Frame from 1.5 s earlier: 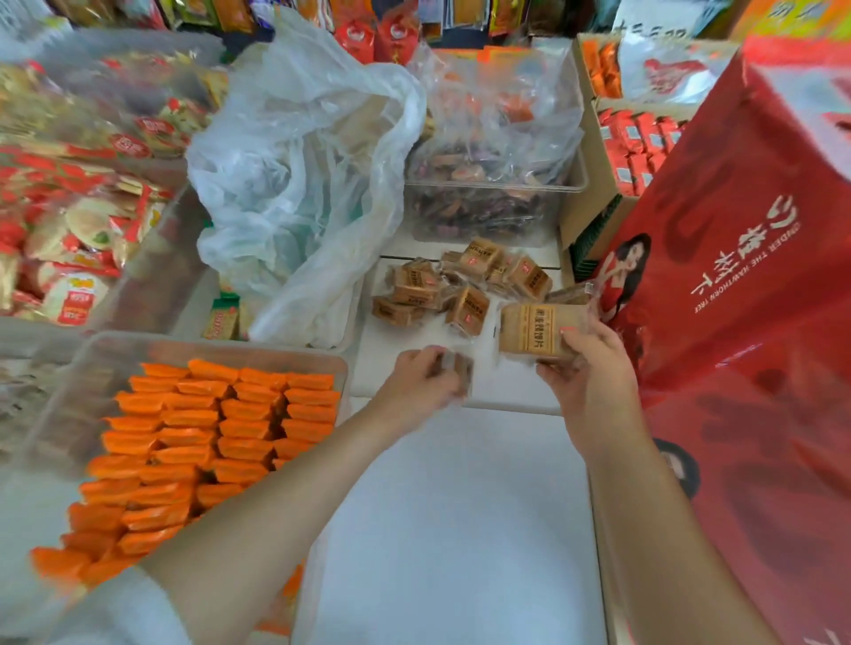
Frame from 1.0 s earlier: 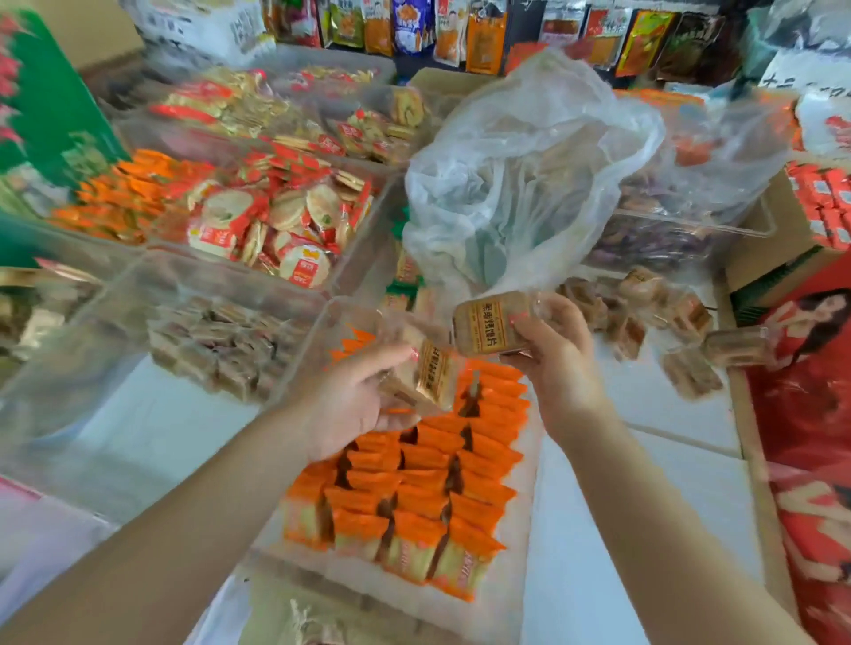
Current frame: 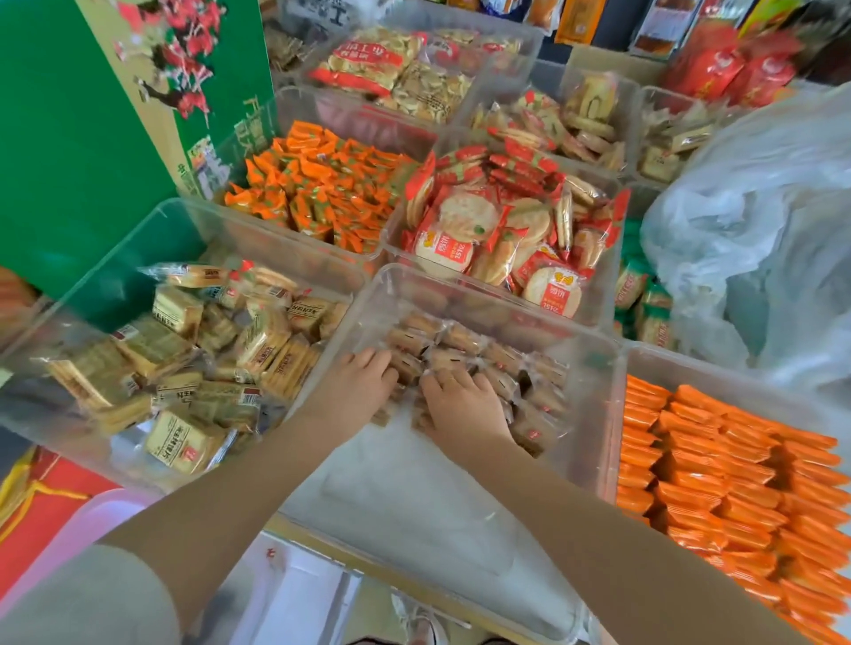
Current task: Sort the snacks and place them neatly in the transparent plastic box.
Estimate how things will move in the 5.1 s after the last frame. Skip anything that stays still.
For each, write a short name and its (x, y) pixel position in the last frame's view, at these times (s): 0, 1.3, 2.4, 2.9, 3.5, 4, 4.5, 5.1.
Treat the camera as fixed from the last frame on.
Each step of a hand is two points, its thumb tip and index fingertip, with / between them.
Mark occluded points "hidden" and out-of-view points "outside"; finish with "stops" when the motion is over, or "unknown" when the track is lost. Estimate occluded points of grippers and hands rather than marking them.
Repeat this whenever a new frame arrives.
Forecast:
brown cracker packet: hidden hidden outside outside (719, 480) (429, 469) (484, 457) (468, 434)
brown cracker packet: outside outside outside outside (811, 426) (523, 443) (524, 464) (522, 469)
left hand: (344, 414)/(366, 397) (586, 442)/(582, 420) outside outside (686, 459)/(699, 437) (434, 481)/(448, 452) (459, 496)/(489, 471) (443, 457)/(465, 392)
right hand: (423, 404)/(424, 373) (742, 396)/(742, 385) outside outside (773, 407)/(748, 383) (499, 438)/(521, 403) (544, 430)/(526, 406) (491, 434)/(494, 408)

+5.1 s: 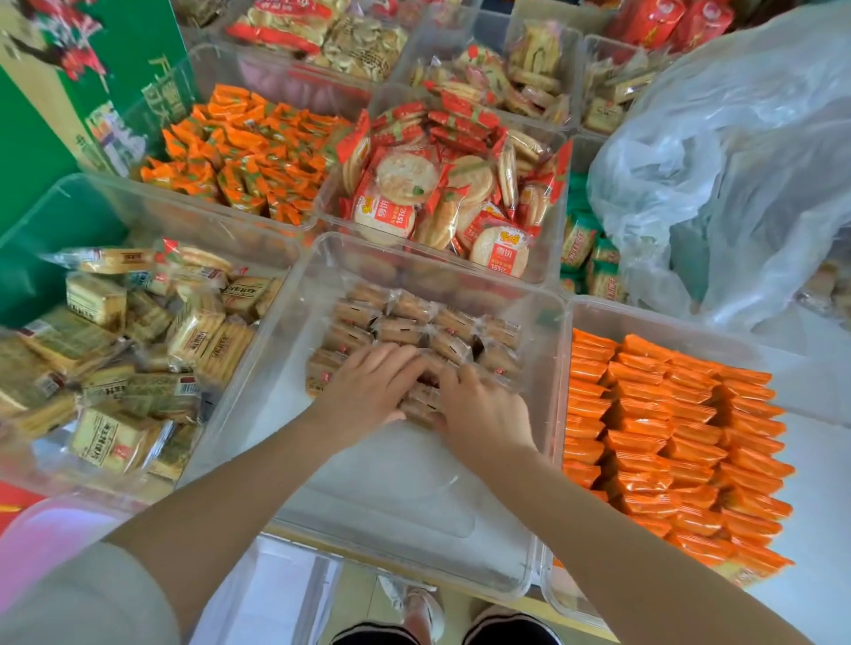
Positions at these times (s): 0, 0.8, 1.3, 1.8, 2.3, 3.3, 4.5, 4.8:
brown cracker packet: hidden hidden hidden outside (804, 296) (644, 501) (304, 442) (318, 423)
brown cracker packet: (810, 272) (810, 272) (810, 272) (812, 273) outside (749, 393) (376, 429) (368, 420)
left hand: (400, 429)/(415, 360) (403, 401)/(410, 367) (779, 392)/(786, 360) (831, 296)/(826, 274) (763, 295)/(754, 261) (590, 477)/(574, 398) (305, 419)/(324, 394) (317, 393)/(333, 369)
right hand: (443, 400)/(445, 374) (449, 378)/(468, 356) outside (822, 274)/(834, 258) outside (755, 385)/(731, 380) (393, 430)/(393, 394) (370, 409)/(399, 375)

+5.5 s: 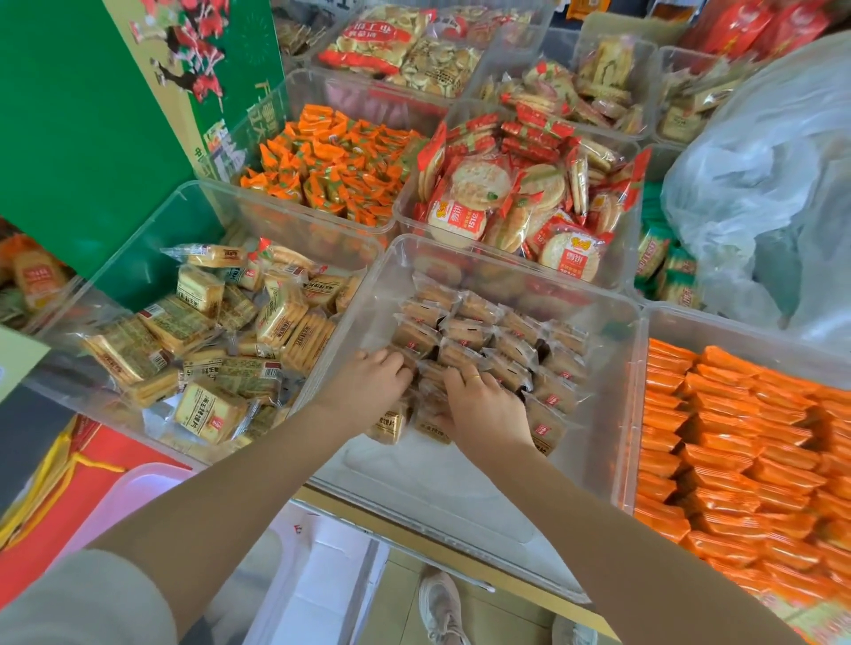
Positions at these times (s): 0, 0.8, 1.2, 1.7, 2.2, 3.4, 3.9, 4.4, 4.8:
brown cracker packet: (433, 415) (580, 447) hidden hidden hidden hidden hidden hidden hidden
brown cracker packet: hidden hidden hidden hidden outside (468, 441) (468, 455) (488, 450) (483, 456)
brown cracker packet: hidden outside outside outside outside (551, 435) (522, 454) (523, 469) (528, 474)
left hand: (385, 378)/(406, 364) outside outside outside/(846, 337) outside (470, 444)/(482, 404) (453, 468)/(482, 437) (473, 461)/(492, 434) (492, 445)/(504, 408)
right hand: (440, 403)/(450, 378) outside outside outside outside (551, 436)/(562, 391) (550, 440)/(535, 417) (551, 442)/(538, 408) (580, 413)/(588, 421)

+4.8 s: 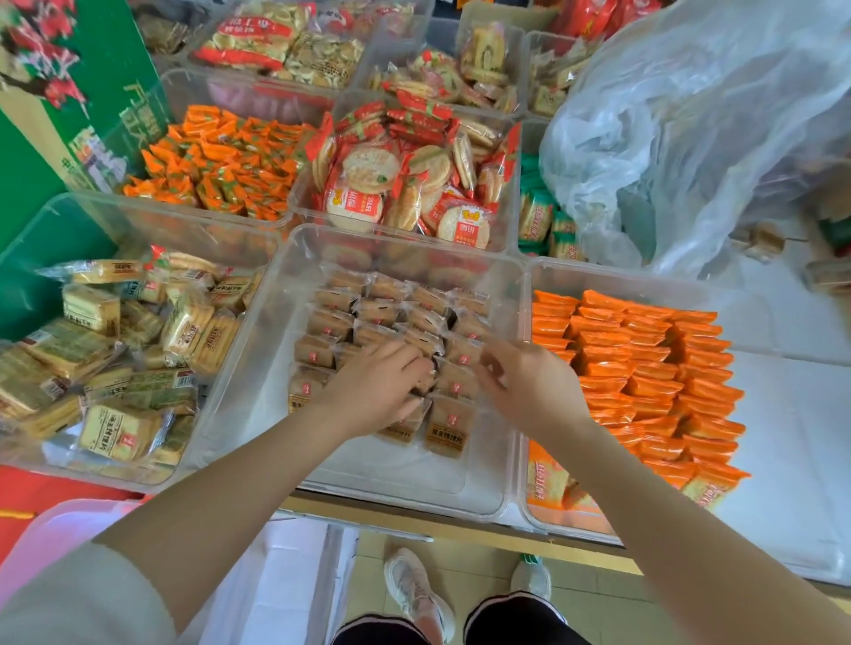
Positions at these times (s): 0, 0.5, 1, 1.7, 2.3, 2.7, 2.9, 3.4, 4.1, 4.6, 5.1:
brown cracker packet: (691, 234) (691, 234) (691, 234) (701, 232) (809, 267) outside (761, 314) (432, 366) (312, 413) (308, 436) hidden
brown cracker packet: (709, 259) (709, 259) (709, 259) (798, 263) outside outside (802, 247) (522, 310) (359, 419) (358, 435) hidden
left hand: (413, 409)/(420, 374) (661, 331)/(673, 303) (819, 253)/(815, 237) (711, 240)/(698, 227) (822, 263)/(801, 262) outside (735, 278)/(799, 295) (469, 384)/(442, 355) (291, 396)/(314, 371) (302, 406)/(325, 364) (537, 327)/(546, 291)
right hand: (480, 363)/(488, 369) (733, 335)/(723, 338) (797, 276)/(791, 271) (815, 249)/(806, 255) outside outside (791, 274)/(815, 241) (530, 335)/(539, 306) (348, 425)/(359, 404) (347, 423)/(352, 388) (634, 292)/(642, 300)

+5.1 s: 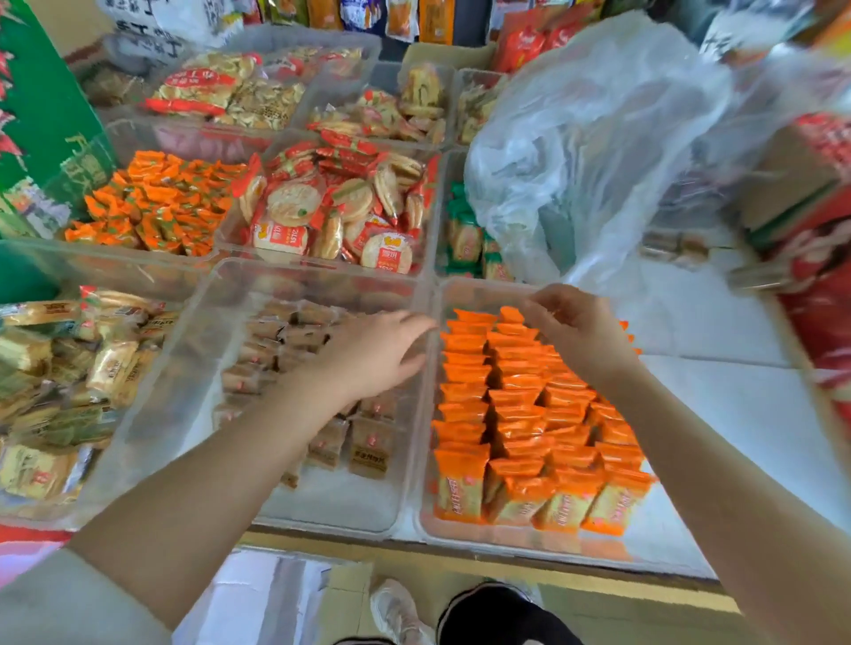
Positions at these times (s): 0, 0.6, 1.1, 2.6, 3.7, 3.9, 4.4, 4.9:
brown cracker packet: (660, 245) (660, 245) (665, 244) (465, 333) (332, 475) (330, 474) hidden hidden
brown cracker packet: (693, 249) (693, 249) (697, 244) (560, 319) (367, 475) (361, 476) (358, 483) (355, 489)
left hand: (432, 344)/(444, 309) (710, 264)/(710, 244) (665, 246)/(661, 231) (472, 337)/(469, 310) (320, 474)/(333, 439) (316, 457)/(338, 431) (264, 450)/(279, 421) (275, 438)/(282, 422)
right hand: (519, 307)/(522, 314) (725, 277)/(724, 267) (683, 256)/(699, 226) (562, 255)/(530, 278) (378, 436)/(367, 422) (376, 438)/(368, 435) (314, 463)/(312, 429) (324, 445)/(327, 416)

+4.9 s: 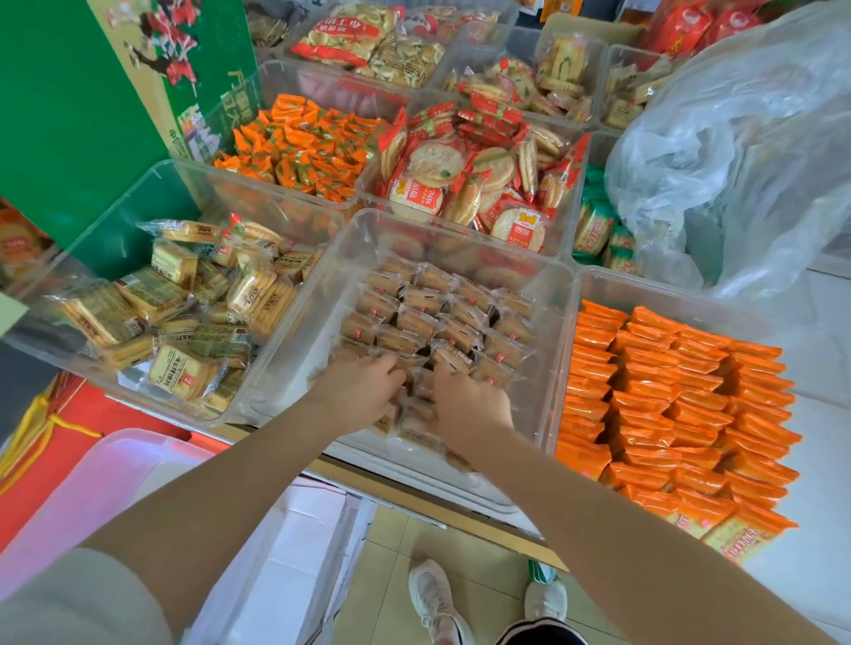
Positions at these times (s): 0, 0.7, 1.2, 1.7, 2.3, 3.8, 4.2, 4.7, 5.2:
brown cracker packet: outside outside outside outside (788, 349) (377, 406) (349, 404) (358, 413) (358, 419)
left hand: (387, 391)/(393, 377) (850, 362)/outside outside (814, 321)/(828, 311) (498, 366)/(492, 345) (317, 384)/(368, 339) (335, 411)/(364, 348) (365, 417)/(386, 374) (374, 416)/(389, 374)
right hand: (435, 408)/(441, 381) outside outside outside (705, 367)/(650, 322) (384, 428)/(392, 396) (361, 417)/(388, 376) (410, 434)/(430, 397) (433, 410)/(452, 388)

